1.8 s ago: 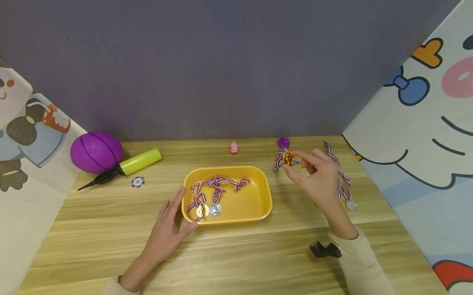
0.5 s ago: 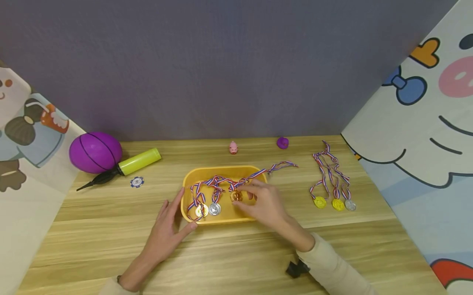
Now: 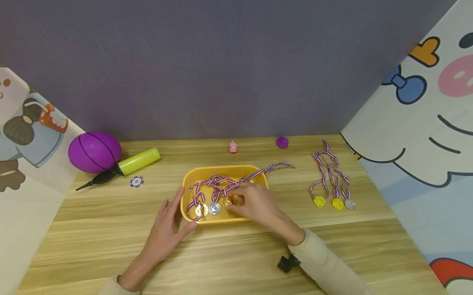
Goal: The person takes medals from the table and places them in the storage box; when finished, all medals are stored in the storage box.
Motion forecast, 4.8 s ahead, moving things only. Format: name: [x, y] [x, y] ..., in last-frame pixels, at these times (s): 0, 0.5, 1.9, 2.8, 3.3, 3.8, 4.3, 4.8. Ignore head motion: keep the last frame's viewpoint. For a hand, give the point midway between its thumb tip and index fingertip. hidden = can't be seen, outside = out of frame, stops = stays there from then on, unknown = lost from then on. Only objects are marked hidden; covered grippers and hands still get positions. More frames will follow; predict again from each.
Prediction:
right hand: [228, 204] [225, 211] [247, 186] [281, 165] [290, 164] [289, 169] [290, 166] [286, 158]

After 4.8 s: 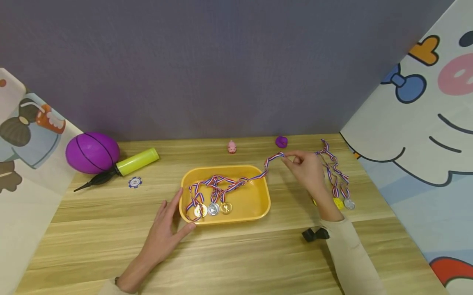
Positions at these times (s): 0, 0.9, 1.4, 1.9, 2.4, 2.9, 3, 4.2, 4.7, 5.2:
right hand: [286, 158] [256, 174] [252, 177] [256, 175] [270, 175] [289, 182] [292, 184] [320, 200] [321, 203] [316, 202]

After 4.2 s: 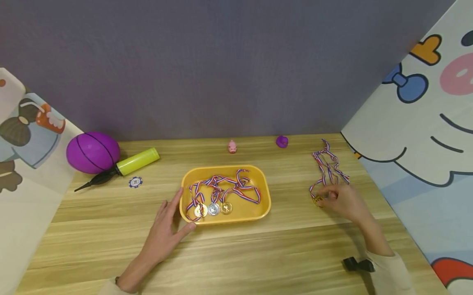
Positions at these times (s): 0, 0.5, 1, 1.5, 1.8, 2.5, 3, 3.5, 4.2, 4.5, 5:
gold medal with striped ribbon: [319, 201] [319, 201] [315, 200] [315, 186] [316, 173] [314, 154] [308, 147] [300, 143] [275, 147] [267, 159] [252, 177]
right hand: [321, 200] [322, 203] [317, 203] [317, 187] [318, 175] [317, 157] [312, 150] [303, 144] [276, 149] [266, 161] [253, 177]

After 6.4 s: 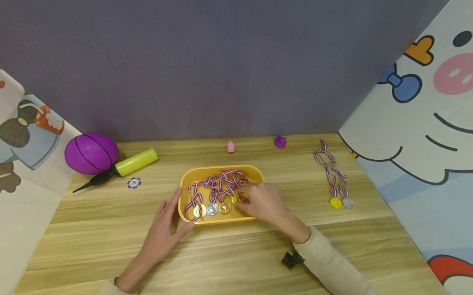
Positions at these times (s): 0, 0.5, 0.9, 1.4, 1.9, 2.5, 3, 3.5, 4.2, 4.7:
right hand: [237, 200] [237, 209] [235, 205] [241, 198] [253, 195] [271, 193] [291, 193] [304, 195] [324, 198] [337, 202]

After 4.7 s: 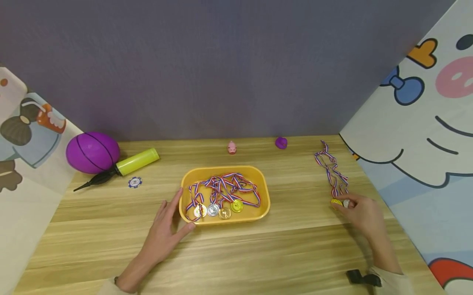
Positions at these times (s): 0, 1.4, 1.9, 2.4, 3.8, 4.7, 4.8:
gold medal with striped ribbon: [336, 202] [332, 202] [335, 192] [336, 180] [326, 161] [318, 155] [316, 154]
right hand: [338, 203] [337, 206] [339, 195] [340, 184] [331, 162] [323, 159] [322, 158]

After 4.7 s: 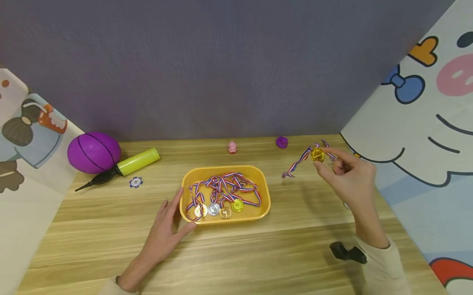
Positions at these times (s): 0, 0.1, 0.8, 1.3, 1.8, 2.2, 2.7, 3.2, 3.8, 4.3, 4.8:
gold medal with striped ribbon: [318, 155] [316, 154] [303, 148] [282, 155] [266, 175] [259, 187] [255, 194] [253, 197] [253, 199] [249, 206] [251, 206]
right hand: [323, 158] [322, 158] [307, 150] [285, 157] [269, 178] [262, 189] [257, 196] stops

